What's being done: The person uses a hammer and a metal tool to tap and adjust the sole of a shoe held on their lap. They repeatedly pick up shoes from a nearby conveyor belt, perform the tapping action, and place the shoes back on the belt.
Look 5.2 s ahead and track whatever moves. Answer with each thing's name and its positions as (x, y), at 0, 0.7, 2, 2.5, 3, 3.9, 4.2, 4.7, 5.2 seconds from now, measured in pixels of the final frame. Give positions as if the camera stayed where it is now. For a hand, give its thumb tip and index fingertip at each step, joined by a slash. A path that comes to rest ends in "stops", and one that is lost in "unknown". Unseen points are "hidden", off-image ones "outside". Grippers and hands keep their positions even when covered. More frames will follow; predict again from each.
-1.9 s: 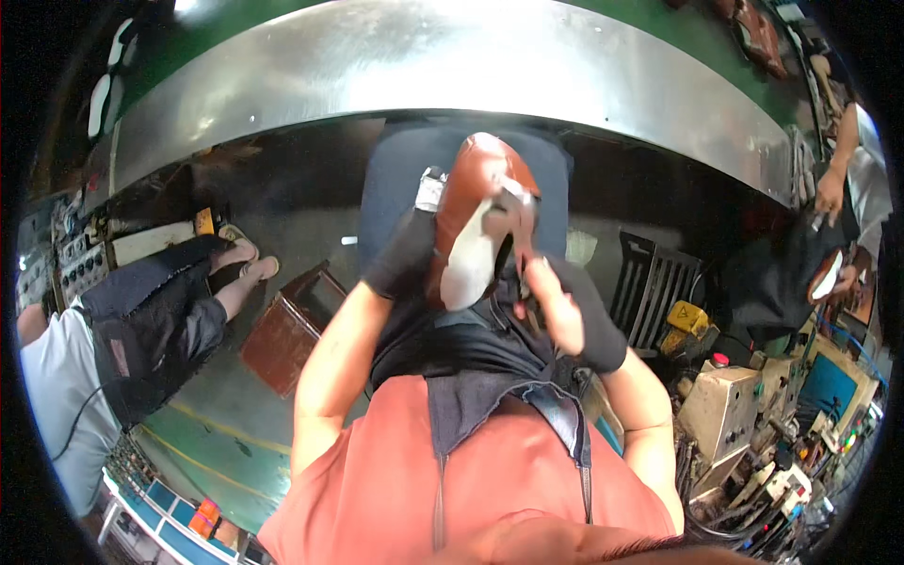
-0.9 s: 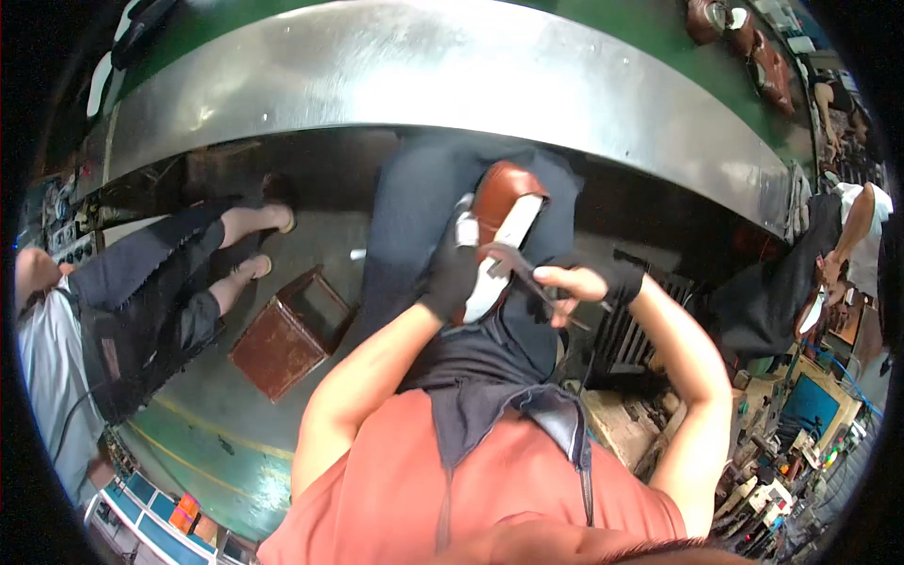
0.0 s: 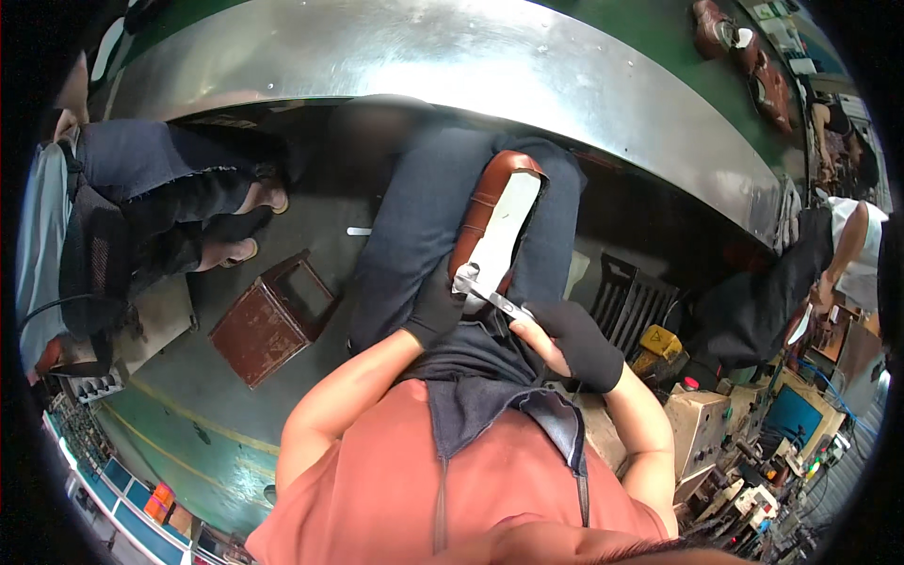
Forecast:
metal lasting pliers with hammer head: (497, 301) (579, 313) (495, 290) (524, 270) (508, 280) (544, 283) (544, 286) (534, 286) (547, 276)
brown leather shoe with white insole: (497, 229) (513, 234) (487, 233) (491, 243) (481, 233) (597, 61) (714, 29) stops
brown leather shoe with white insole: hidden hidden hidden hidden hidden outside outside outside (469, 227)
left hand: (479, 284)/(468, 258) (499, 269)/(472, 214) (461, 215)/(489, 212) (480, 229)/(479, 222) (462, 191)/(489, 199) (621, 31)/(615, 32) (634, 112)/(630, 83) outside (433, 231)/(425, 174)
right hand: (518, 326)/(522, 327) (577, 334)/(574, 346) (505, 316)/(523, 308) (543, 293)/(561, 281) (525, 305)/(540, 303) (548, 292)/(529, 313) (543, 298)/(524, 313) (535, 298)/(517, 316) (547, 291)/(528, 310)

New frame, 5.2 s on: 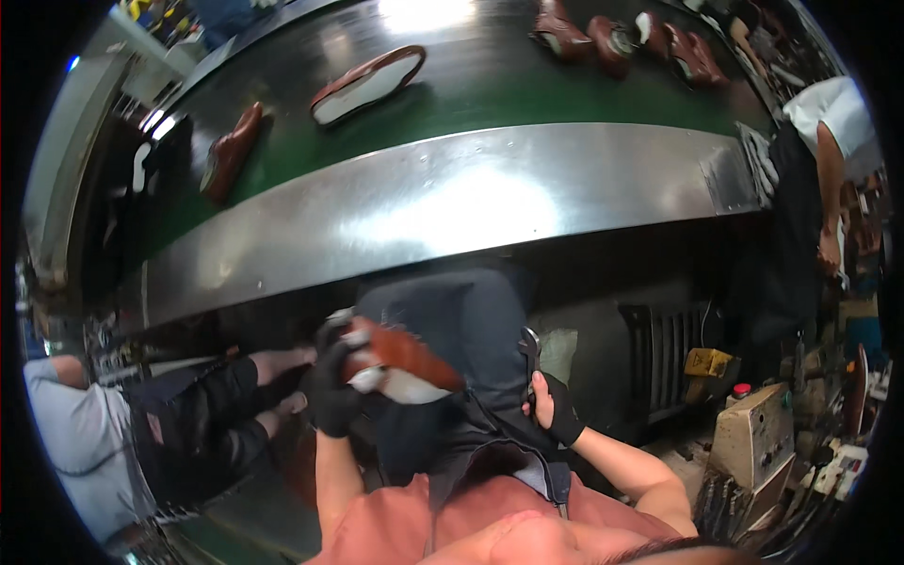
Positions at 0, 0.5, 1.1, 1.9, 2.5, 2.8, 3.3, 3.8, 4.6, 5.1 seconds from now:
metal lasting pliers with hammer head: (533, 362) (469, 367) (461, 437) (462, 412) (479, 471) (467, 346) (473, 361) (483, 366) (484, 382) (509, 393)
brown leather shoe with white insole: (400, 362) (437, 353) (400, 409) (411, 389) (443, 415) (442, 353) (455, 338) (455, 342) (458, 341) (423, 370)
left hand: (386, 369)/(366, 333) (404, 258)/(460, 290) (379, 405)/(427, 376) (415, 371)/(435, 371) (412, 377)/(440, 356) (436, 354)/(424, 330) (470, 374)/(431, 340) (447, 342)/(435, 320) (458, 385)/(455, 368) (412, 433)/(400, 389)
right hand: (535, 374)/(527, 395) (482, 381)/(474, 393) (454, 435)/(453, 421) (467, 434)/(473, 434) (483, 456)/(470, 440) (472, 358)/(469, 385) (483, 373)/(509, 370) (487, 363)/(507, 384) (494, 402)/(512, 411) (516, 407)/(529, 412)

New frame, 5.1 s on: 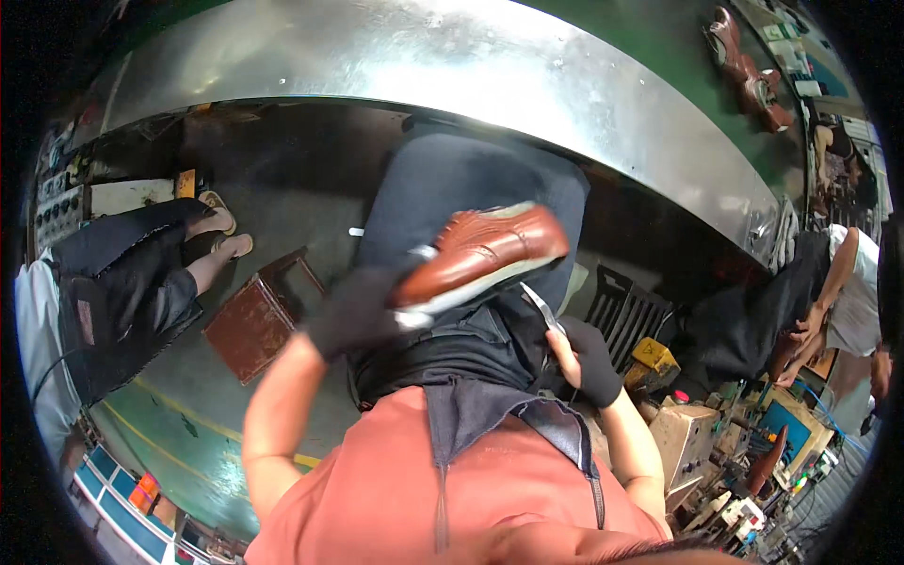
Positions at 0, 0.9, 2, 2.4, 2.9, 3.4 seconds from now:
metal lasting pliers with hammer head: (544, 314) (508, 279) (519, 287) (445, 393) (525, 310) (544, 296)
brown leather shoe with white insole: (480, 258) (497, 226) (501, 244) (499, 243) (493, 247) (498, 254)
left hand: (428, 329)/(424, 269) (478, 273)/(465, 231) (474, 229)/(494, 225) (489, 245)/(496, 220) (492, 235)/(490, 216) (510, 292)/(483, 209)
right hand: (549, 333)/(555, 341) (523, 291)/(546, 281) (536, 322)/(544, 316) (490, 399)/(513, 369) (543, 341)/(550, 343) (543, 322)/(533, 338)

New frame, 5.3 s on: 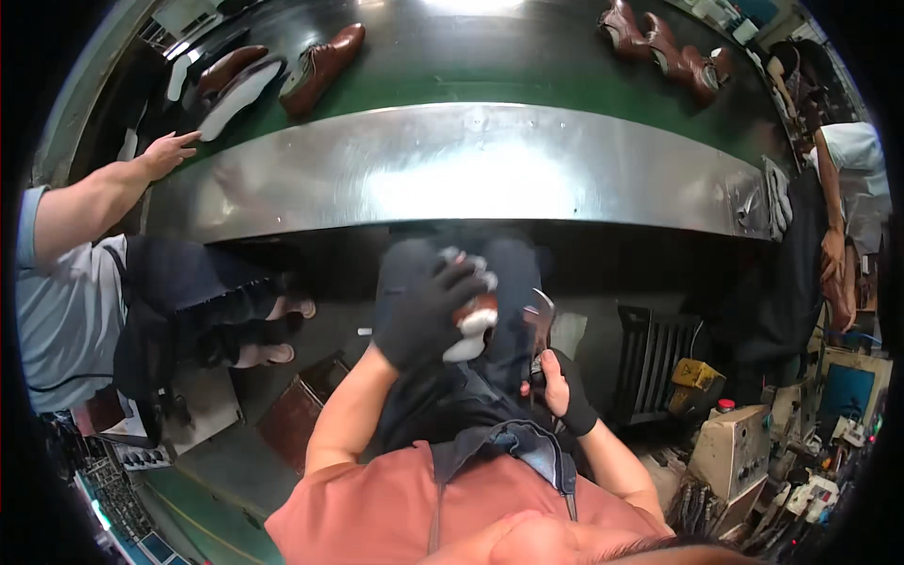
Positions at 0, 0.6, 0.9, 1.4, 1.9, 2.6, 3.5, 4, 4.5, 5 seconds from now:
metal lasting pliers with hammer head: (541, 332) (479, 317) (490, 427) (487, 359) (504, 299) (511, 300) (479, 360) (467, 394) (563, 344) (503, 353)
brown leather shoe with white insole: (472, 314) (470, 304) (474, 378) (471, 316) (479, 321) (486, 304) (490, 306) (489, 310) (472, 309) (506, 301)
left hand: (480, 316)/(487, 283) (462, 257)/(491, 277) (440, 350)/(471, 322) (448, 318)/(464, 303) (479, 345)/(444, 301) (476, 301)/(449, 277) (481, 357)/(474, 336) (489, 379)/(475, 343) (472, 317)/(442, 269) (495, 363)/(468, 321)
right hand: (545, 352)/(526, 374) (478, 337)/(474, 349) (493, 416)/(481, 398) (487, 380)/(481, 370) (516, 310)/(519, 328) (527, 314)/(560, 316) (487, 365)/(495, 363) (486, 393)/(508, 383) (561, 371)/(564, 391) (516, 368)/(540, 362)

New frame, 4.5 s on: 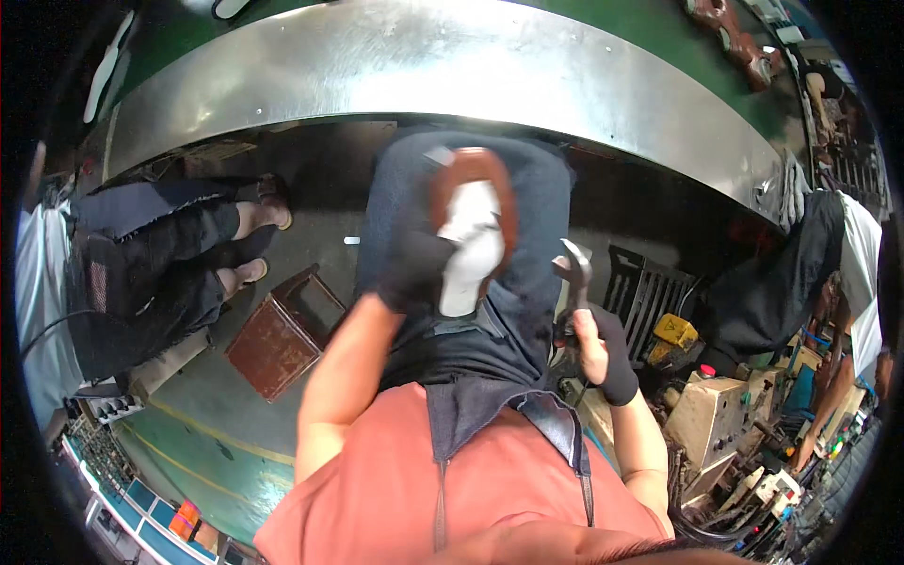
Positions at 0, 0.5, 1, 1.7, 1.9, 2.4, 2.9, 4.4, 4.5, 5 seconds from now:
metal lasting pliers with hammer head: (578, 282) (506, 283) (504, 259) (497, 298) (503, 256) (510, 279) (540, 265) (532, 258) (533, 262) (528, 275)
brown leather shoe with white insole: (473, 229) (509, 224) (484, 205) (504, 215) (498, 223) (491, 224) (590, 0) outside stops
brown leather shoe with white insole: outside outside outside outside outside outside outside outside (418, 5) (472, 222)
left hand: (484, 238)/(452, 177) (493, 293)/(466, 242) (475, 239)/(444, 201) (508, 238)/(489, 196) (508, 266)/(497, 204) (494, 289)/(484, 205) (617, 32)/(620, 13) outside (352, 39)/(355, 18) (494, 170)/(492, 161)
right hand: (574, 312)/(571, 335) (520, 302)/(545, 298) (526, 273)/(549, 273) (522, 335)/(541, 319) (528, 280)/(550, 267) (516, 303)/(533, 298) (544, 278)/(521, 295) (541, 271)/(517, 292) (538, 272)/(515, 290) (537, 295)/(519, 321)

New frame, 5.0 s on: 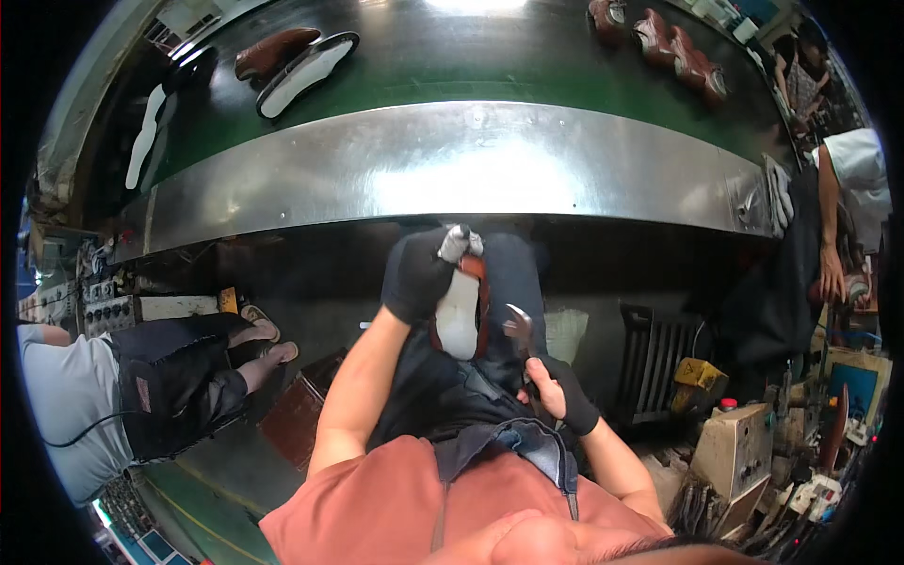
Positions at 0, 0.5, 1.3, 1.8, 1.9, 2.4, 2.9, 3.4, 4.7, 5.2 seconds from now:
metal lasting pliers with hammer head: (523, 343) (473, 304) (485, 444) (501, 293) (503, 294) (503, 296) (464, 321) (503, 324) (500, 335) (428, 426)
brown leather shoe with white insole: (460, 302) (460, 303) (470, 383) (473, 314) (475, 315) (475, 293) (465, 301) (481, 303) (481, 292) (475, 290)
left hand: (475, 258)/(476, 249) (438, 236)/(482, 255) (439, 354)/(464, 318) (459, 300)/(446, 276) (468, 313)/(450, 281) (477, 312)/(457, 281) (473, 309)/(443, 271) (475, 346)/(466, 329) (487, 343)/(456, 298) (465, 306)/(467, 291)
right hand: (531, 359)/(519, 384) (477, 325)/(473, 342) (492, 430)/(488, 408) (513, 297)/(502, 321) (517, 296)/(506, 318) (511, 311)/(533, 304) (492, 334)/(507, 317) (513, 349)/(527, 359) (512, 343)/(533, 328) (467, 413)/(485, 394)

